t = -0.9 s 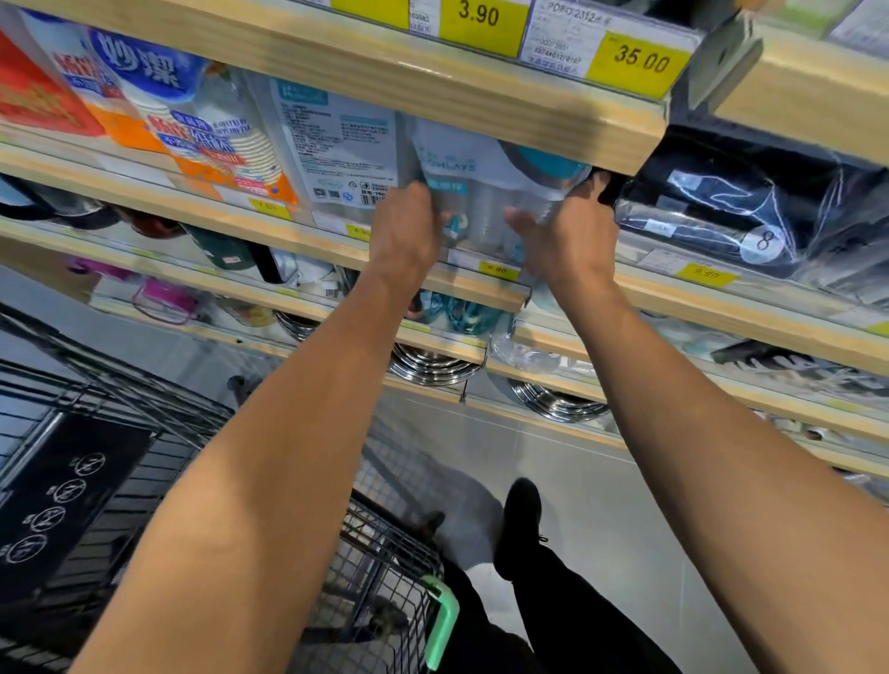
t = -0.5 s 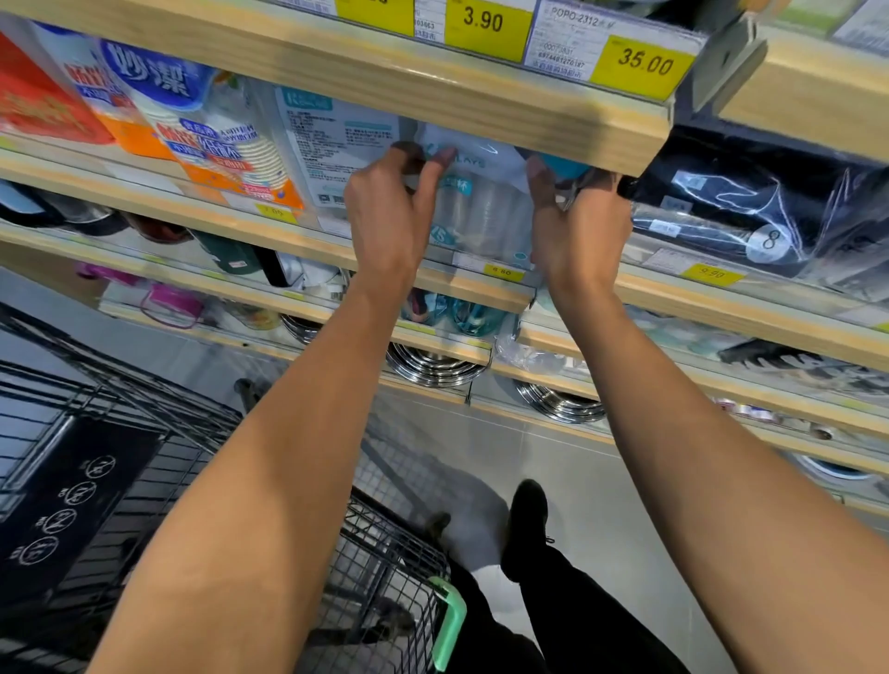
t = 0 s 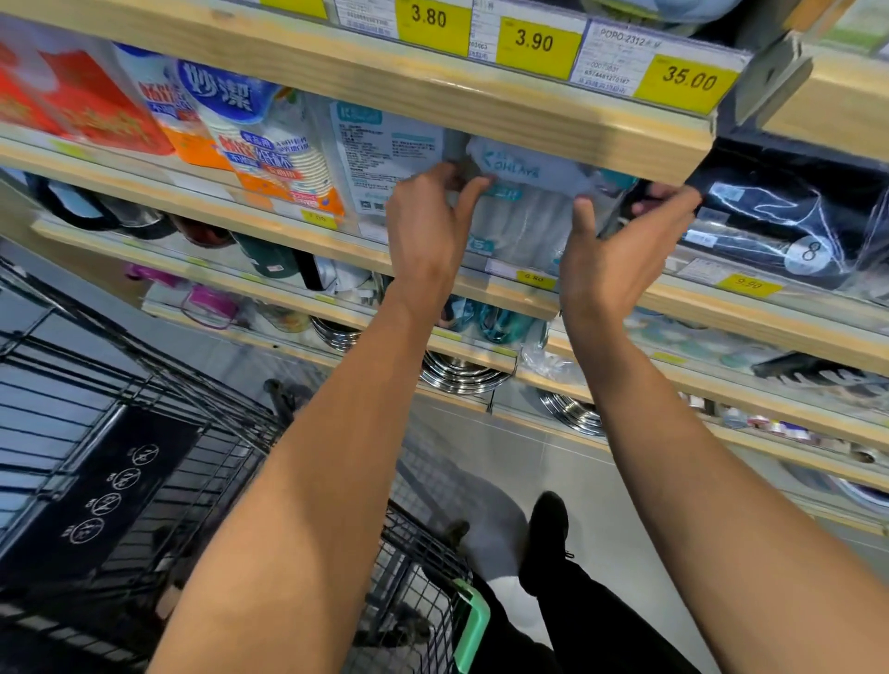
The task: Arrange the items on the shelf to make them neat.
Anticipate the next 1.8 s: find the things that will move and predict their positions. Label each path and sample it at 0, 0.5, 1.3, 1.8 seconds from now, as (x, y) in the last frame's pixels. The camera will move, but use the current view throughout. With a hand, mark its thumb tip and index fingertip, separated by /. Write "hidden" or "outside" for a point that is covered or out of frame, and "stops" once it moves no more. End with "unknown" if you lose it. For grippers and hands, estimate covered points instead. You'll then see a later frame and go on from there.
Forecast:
left hand: (485, 170)/(471, 179) (349, 157)/(322, 144) (342, 128)/(322, 130) (337, 156)/(314, 140)
right hand: (582, 196)/(634, 201) (469, 234)/(459, 226) (430, 215)/(451, 191) (418, 217)/(419, 206)

